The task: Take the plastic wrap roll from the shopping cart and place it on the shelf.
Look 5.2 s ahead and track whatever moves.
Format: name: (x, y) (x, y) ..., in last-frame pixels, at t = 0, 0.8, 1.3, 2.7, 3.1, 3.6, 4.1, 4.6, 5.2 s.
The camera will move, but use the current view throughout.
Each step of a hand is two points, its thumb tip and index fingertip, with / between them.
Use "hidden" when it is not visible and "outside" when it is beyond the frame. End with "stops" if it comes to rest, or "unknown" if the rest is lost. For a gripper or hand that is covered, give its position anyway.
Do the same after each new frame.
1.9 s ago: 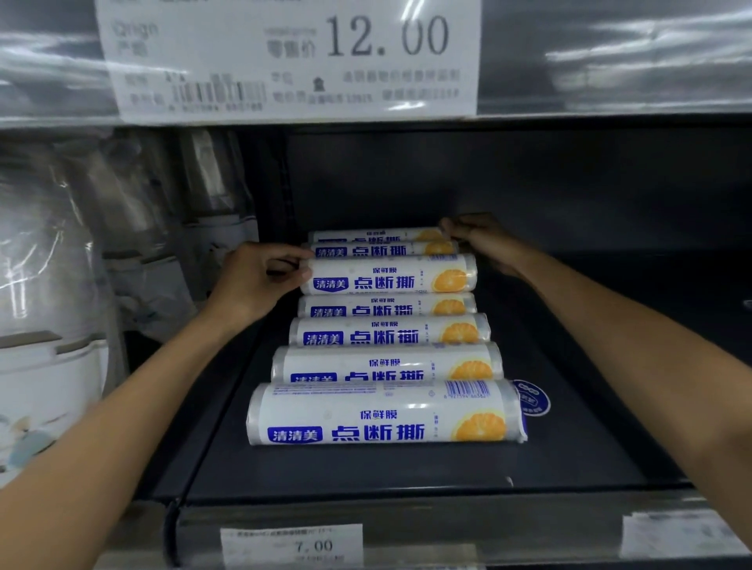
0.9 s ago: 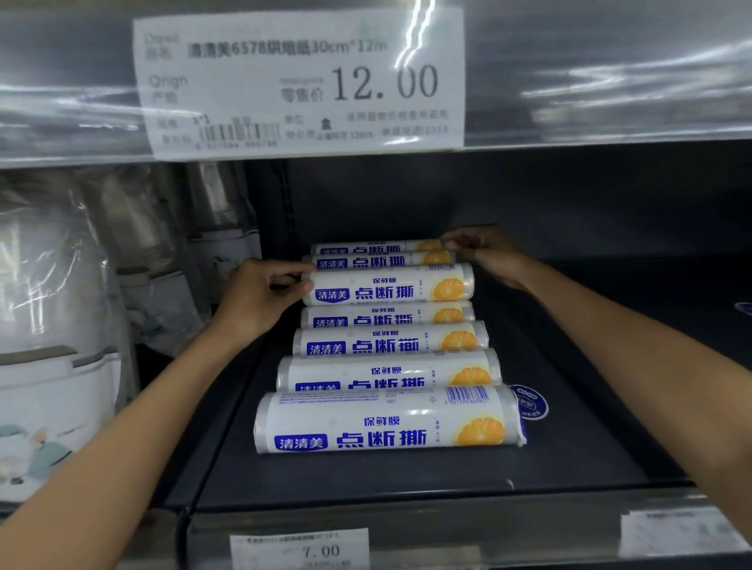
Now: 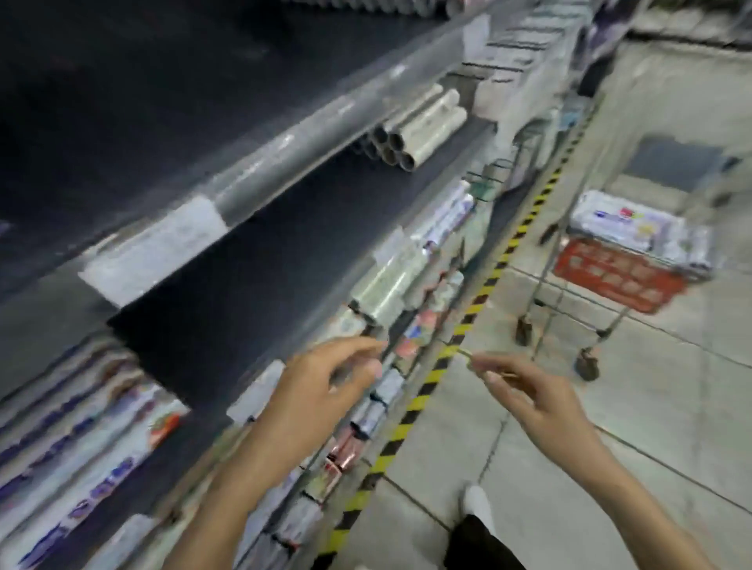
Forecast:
white plastic wrap roll with orange print: hidden hidden (646, 190) (625, 122) (657, 95) (349, 428) hidden outside outside
white plastic wrap roll with orange print: hidden hidden (656, 179) (668, 109) (652, 97) (433, 236) (2, 225) outside outside
left hand: (384, 363)/(388, 347) (619, 258)/(619, 258) (634, 207)/(628, 210) (656, 113)/(616, 121) (657, 84)/(605, 93) (302, 339)/(284, 360) outside outside outside
right hand: (479, 374)/(459, 364) outside/(750, 327) (688, 199)/(683, 199) (674, 114)/(658, 119) (703, 89)/(638, 116) (483, 257)/(419, 270) outside outside outside

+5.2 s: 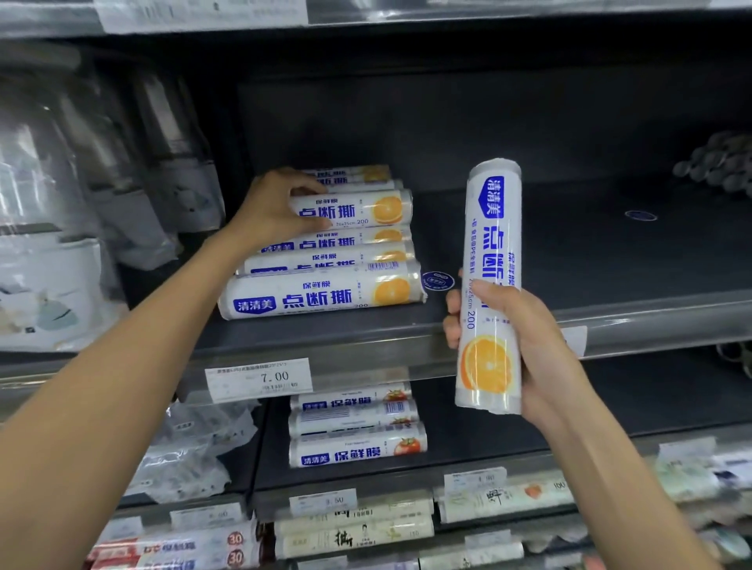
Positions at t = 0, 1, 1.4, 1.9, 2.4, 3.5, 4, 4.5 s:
white plastic wrap roll with orange print: (337, 210) (295, 210) (295, 210) (295, 210) (295, 210) hidden hidden hidden
white plastic wrap roll with orange print: (491, 286) (382, 200) (306, 230) (310, 232) (311, 232) hidden hidden hidden
left hand: (331, 224)/(326, 190) (207, 328)/(205, 324) (210, 327)/(212, 329) (212, 323)/(213, 328) (210, 324)/(213, 328) (644, 558)/(641, 559) outside outside
right hand: (466, 287)/(453, 277) (386, 229)/(386, 202) (324, 246)/(311, 207) (398, 254)/(394, 199) (398, 232)/(397, 199) outside unknown

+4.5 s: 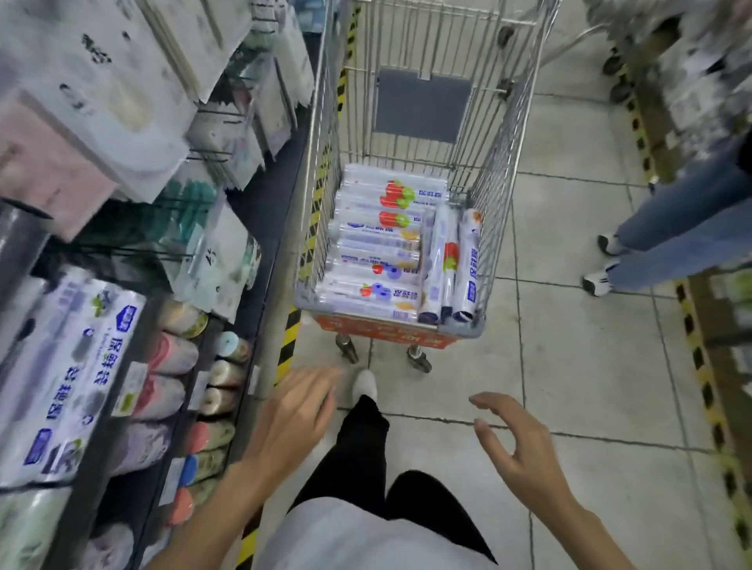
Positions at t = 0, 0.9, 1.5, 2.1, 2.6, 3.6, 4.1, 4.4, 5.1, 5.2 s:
white plastic wrap roll with orange print: hidden (375, 259) (341, 153) outside hidden hidden hidden hidden hidden hidden
white plastic wrap roll with orange print: hidden (380, 231) (403, 87) (187, 441) hidden hidden hidden hidden hidden hidden
left hand: (333, 381)/(342, 375) (363, 266)/(371, 252) (357, 146)/(353, 148) (24, 521)/outside unknown
right hand: (477, 419)/(466, 404) (381, 239)/(388, 223) (397, 105)/(391, 116) (186, 494)/(173, 434) unknown

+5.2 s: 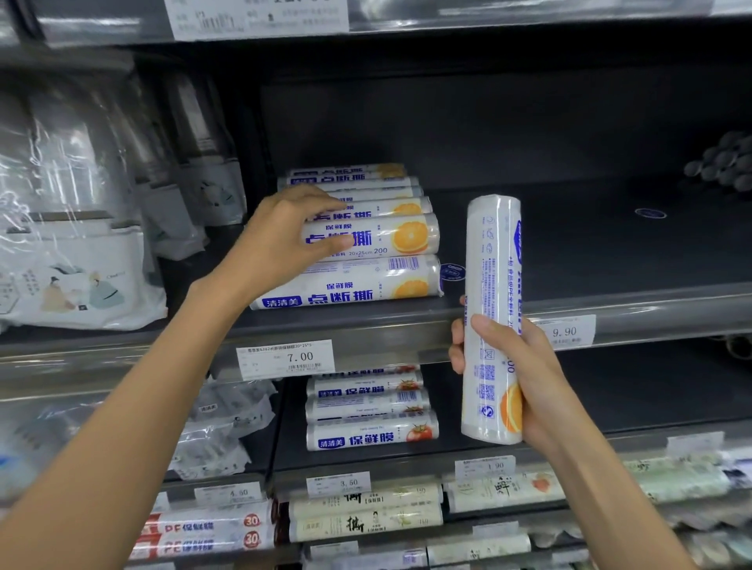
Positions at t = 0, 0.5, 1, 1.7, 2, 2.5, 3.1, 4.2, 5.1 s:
white plastic wrap roll with orange print: (493, 319) (487, 288) (403, 147) (343, 153) stops
left hand: (349, 238)/(344, 200) (292, 322)/(293, 306) (289, 322)/(288, 305) (288, 322)/(287, 310) (288, 322)/(287, 311) (287, 321)/(286, 310) (540, 462)/(543, 450) outside outside
right hand: (466, 320)/(457, 314) (471, 303)/(453, 274) (406, 176)/(409, 128) (380, 154)/(380, 145) (395, 165)/(391, 145) (402, 166)/(403, 140) (714, 563)/(699, 528) unknown

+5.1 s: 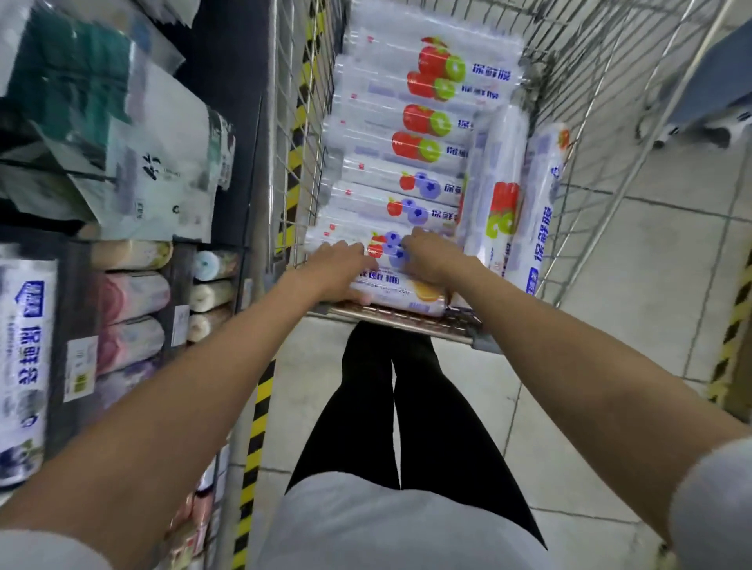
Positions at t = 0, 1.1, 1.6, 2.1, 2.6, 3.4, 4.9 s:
white plastic wrap roll with orange print: (382, 290) (345, 145) (327, 115) outside hidden hidden hidden
white plastic wrap roll with orange print: hidden (378, 279) (383, 284) (456, 22) hidden hidden hidden
left hand: (372, 296)/(378, 262) (348, 150)/(367, 168) (327, 122)/(353, 138) outside unknown
right hand: (408, 257)/(411, 249) (389, 281)/(382, 259) (384, 302)/(380, 272) (418, 59)/(403, 73) unknown

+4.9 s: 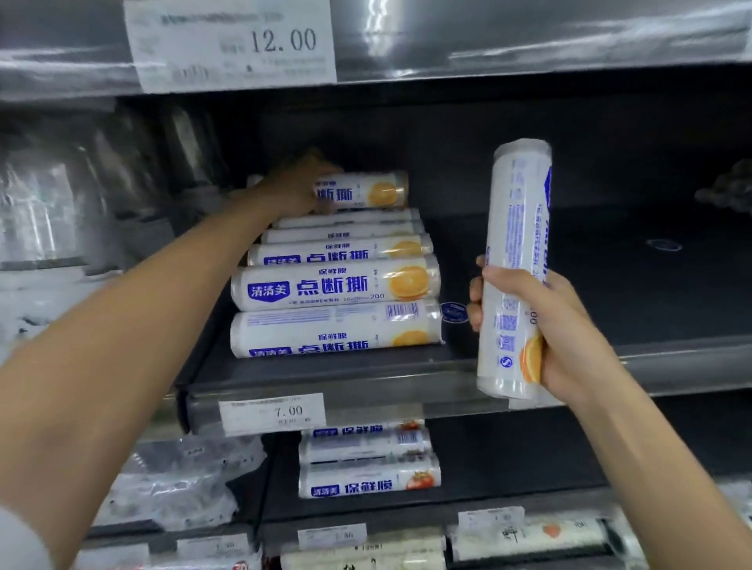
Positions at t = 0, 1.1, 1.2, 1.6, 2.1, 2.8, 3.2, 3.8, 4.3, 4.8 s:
white plastic wrap roll with orange print: (515, 269) (467, 265) (467, 265) (387, 233) (328, 208) (329, 210) (326, 215) (325, 214) (350, 224) hidden
left hand: (335, 207)/(342, 177) (339, 203)/(342, 168) (341, 192)/(337, 151) (226, 360)/(226, 342) (244, 367)/(241, 356) (240, 370)/(240, 363) (240, 369)/(241, 364) (239, 369)/(239, 363) (327, 411)/(330, 399) outside
right hand: (485, 274)/(472, 266) (464, 268)/(458, 261) (464, 266)/(459, 258) (412, 216)/(415, 192) (343, 229)/(334, 186) (406, 215)/(409, 187) (404, 220)/(407, 186) (399, 218)/(401, 184) (612, 334)/(609, 306) outside

